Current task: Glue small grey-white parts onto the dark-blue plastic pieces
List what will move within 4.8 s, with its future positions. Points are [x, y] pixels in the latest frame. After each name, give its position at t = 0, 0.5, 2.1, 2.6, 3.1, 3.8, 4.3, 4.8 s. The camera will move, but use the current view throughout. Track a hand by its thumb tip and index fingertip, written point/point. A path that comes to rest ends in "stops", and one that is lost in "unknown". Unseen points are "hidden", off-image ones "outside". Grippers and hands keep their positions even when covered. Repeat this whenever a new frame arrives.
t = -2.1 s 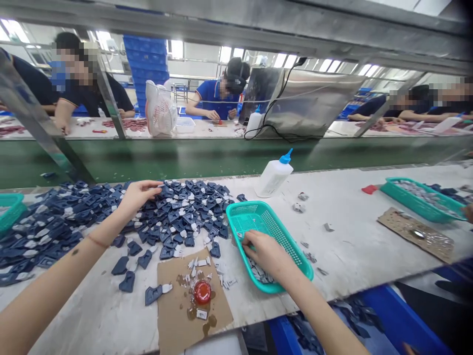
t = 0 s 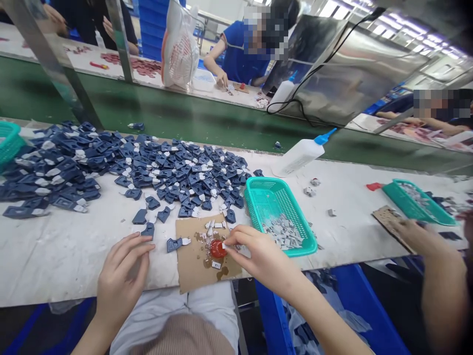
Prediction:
dark-blue plastic piece with white tip: [277, 145] [277, 145] [263, 136] [257, 125] [175, 230] [131, 287] [152, 277] [168, 283]
small grey-white part: [224, 246] [220, 245] hidden hidden [222, 236] [135, 288] [159, 284] [176, 288]
left hand: [144, 255]/[155, 249] [143, 254]/[153, 250] [266, 139]/[261, 135] [259, 125]/[259, 126] [178, 229]/[173, 227] [142, 287]/[138, 272] [152, 286]/[158, 268] [179, 290]/[173, 275]

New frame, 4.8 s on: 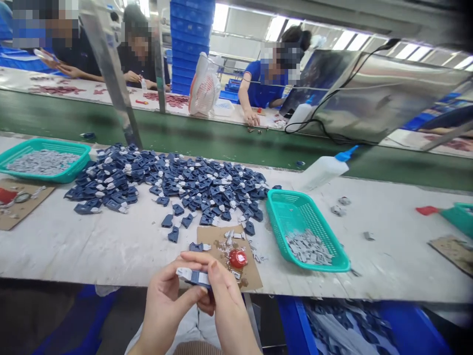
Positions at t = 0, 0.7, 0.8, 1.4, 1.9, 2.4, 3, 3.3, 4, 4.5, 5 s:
dark-blue plastic piece with white tip: [194, 277] [182, 232] [178, 227] [204, 152] [195, 152] [186, 152] stops
dark-blue plastic piece with white tip: [300, 164] [300, 164] [300, 164] [300, 164] [300, 164] [287, 151] [282, 149] [224, 220] [216, 265] [225, 263] [223, 260]
small grey-white part: hidden hidden hidden hidden hidden [293, 220] [289, 217] [286, 216] [242, 257] stops
left hand: [205, 282]/[199, 270] [198, 231]/[194, 216] [199, 226]/[195, 211] [220, 148]/[217, 148] [241, 148]/[238, 145] [279, 160]/[276, 156] [258, 166]/[249, 162] [220, 223]/[211, 217] [217, 270]/[218, 265] [227, 269]/[228, 264] [225, 268]/[226, 263]
right hand: [205, 255]/[183, 257] [294, 218]/[285, 215] [285, 217]/[279, 215] [286, 221]/[280, 222] [299, 216]/[298, 224] [298, 220]/[291, 219] [293, 217]/[286, 214] [290, 216]/[286, 220] [245, 257]/[244, 265] [245, 255]/[245, 265] [244, 254]/[241, 258]

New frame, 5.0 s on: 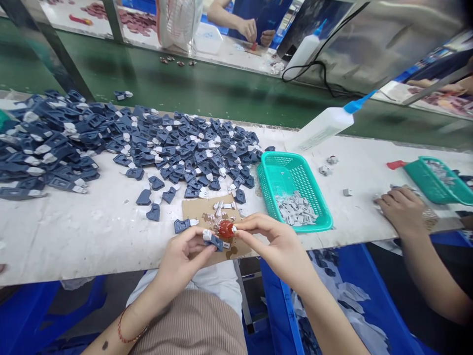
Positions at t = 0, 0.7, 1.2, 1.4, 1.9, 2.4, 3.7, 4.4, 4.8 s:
dark-blue plastic piece with white tip: [214, 239] [209, 239] [208, 243] [211, 251] [211, 253] [202, 240] [159, 94] stops
dark-blue plastic piece with white tip: hidden hidden hidden hidden hidden hidden [219, 110] [225, 94] [202, 223]
small grey-white part: [234, 229] [216, 241] [217, 246] [220, 254] [220, 255] hidden hidden hidden hidden
small grey-white part: hidden hidden hidden hidden hidden hidden hidden [289, 203] [236, 228]
left hand: [216, 245]/[217, 239] [214, 246]/[212, 243] [214, 248]/[212, 243] [217, 257]/[215, 250] [218, 259]/[215, 250] [207, 241]/[218, 234] [227, 116]/[222, 115] [228, 105]/[220, 99] [206, 226]/[196, 220]
right hand: [237, 229]/[233, 233] [220, 241]/[214, 245] [222, 239]/[215, 238] [223, 238]/[204, 231] [224, 236]/[202, 227] [281, 215]/[269, 205] [286, 192]/[278, 193] [291, 202]/[289, 202] [239, 228]/[237, 233]

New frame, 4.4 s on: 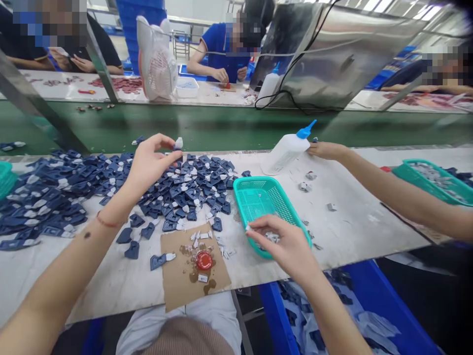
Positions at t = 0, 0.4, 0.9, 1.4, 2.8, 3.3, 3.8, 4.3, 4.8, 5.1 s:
dark-blue plastic piece with white tip: [178, 145] [181, 250] [196, 272] [203, 269] [201, 275] [199, 277] [203, 273] [152, 169] [177, 147] [166, 146]
small grey-white part: [248, 229] [201, 259] [198, 260] [194, 266] [177, 294] [179, 294] hidden hidden hidden hidden
left hand: [181, 153]/[177, 148] [165, 261]/[159, 255] [173, 284]/[169, 278] [175, 286]/[171, 278] [172, 300]/[163, 294] [178, 299]/[170, 292] [182, 286]/[195, 282] [157, 167]/[160, 163] [187, 136]/[184, 136] [201, 133]/[198, 132]
right hand: [248, 229]/[249, 228] [204, 259]/[203, 264] [200, 259]/[198, 267] [191, 270]/[196, 269] [179, 288]/[178, 273] [175, 275]/[161, 270] [215, 259]/[197, 253] [258, 223]/[256, 231] [268, 215]/[261, 215] [267, 212]/[262, 214]

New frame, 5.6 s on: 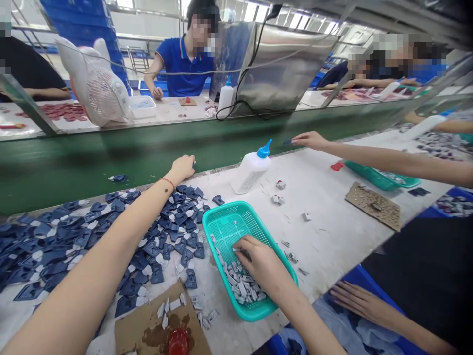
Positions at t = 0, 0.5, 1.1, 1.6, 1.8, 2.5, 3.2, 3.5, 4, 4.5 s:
dark-blue plastic piece with white tip: [194, 161] [148, 183] outside outside outside outside outside outside outside outside
small grey-white part: hidden [226, 265] outside outside outside outside outside outside outside hidden
left hand: [198, 167]/[196, 162] [160, 180]/[165, 172] outside outside outside outside outside outside outside outside
right hand: [240, 250]/[233, 253] [229, 268]/[226, 265] outside outside outside outside outside outside outside [234, 266]/[228, 267]

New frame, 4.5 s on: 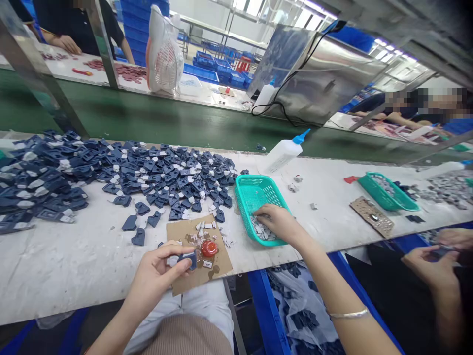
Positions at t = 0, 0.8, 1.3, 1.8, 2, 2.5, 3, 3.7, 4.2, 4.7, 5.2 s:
dark-blue plastic piece with white tip: [186, 260] [175, 147] [162, 142] [149, 137] stops
dark-blue plastic piece with white tip: [260, 148] [260, 148] [260, 148] [256, 139] [258, 131] [193, 226] [186, 268] [187, 261] [177, 247] [194, 261] [192, 268]
small grey-white part: hidden hidden hidden [262, 209] [262, 208] [231, 237] [211, 246] [207, 245] [208, 247] [212, 257] [204, 270]
left hand: [191, 257]/[194, 251] [186, 141]/[185, 140] [201, 133]/[198, 131] [249, 147]/[248, 143] [244, 143]/[241, 139] [190, 228]/[187, 220] [189, 273]/[189, 263] [190, 266]/[191, 260] [181, 251]/[182, 243] [202, 266]/[200, 257] [202, 274]/[199, 264]
right hand: [258, 217]/[252, 218] [261, 206]/[259, 210] [265, 209]/[263, 216] [266, 209]/[261, 211] [266, 209]/[263, 211] [238, 239]/[235, 237] [215, 245]/[212, 253] [213, 244]/[212, 255] [212, 244]/[212, 256] [213, 257]/[213, 256] [205, 272]/[202, 273]

